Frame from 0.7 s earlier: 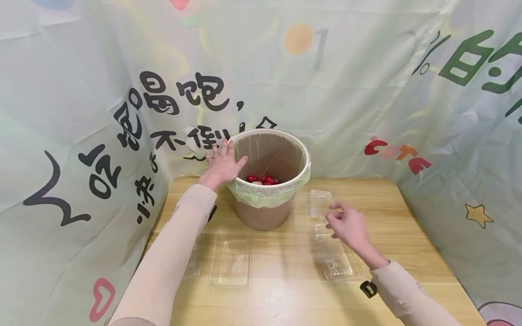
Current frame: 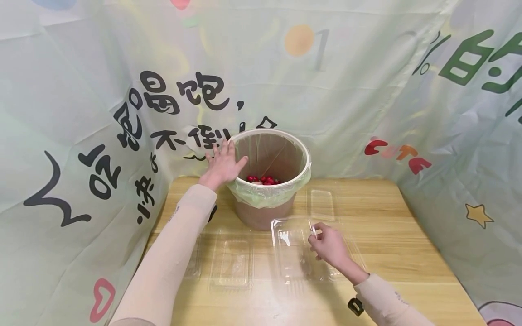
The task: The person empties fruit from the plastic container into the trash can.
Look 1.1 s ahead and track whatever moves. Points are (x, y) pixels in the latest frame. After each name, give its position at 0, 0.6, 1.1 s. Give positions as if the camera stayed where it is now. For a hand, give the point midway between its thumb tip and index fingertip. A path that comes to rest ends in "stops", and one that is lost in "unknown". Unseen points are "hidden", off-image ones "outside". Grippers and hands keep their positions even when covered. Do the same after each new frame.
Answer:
clear plastic container: (293, 249) (290, 266) (290, 265)
right hand: (316, 235) (311, 246) (312, 240)

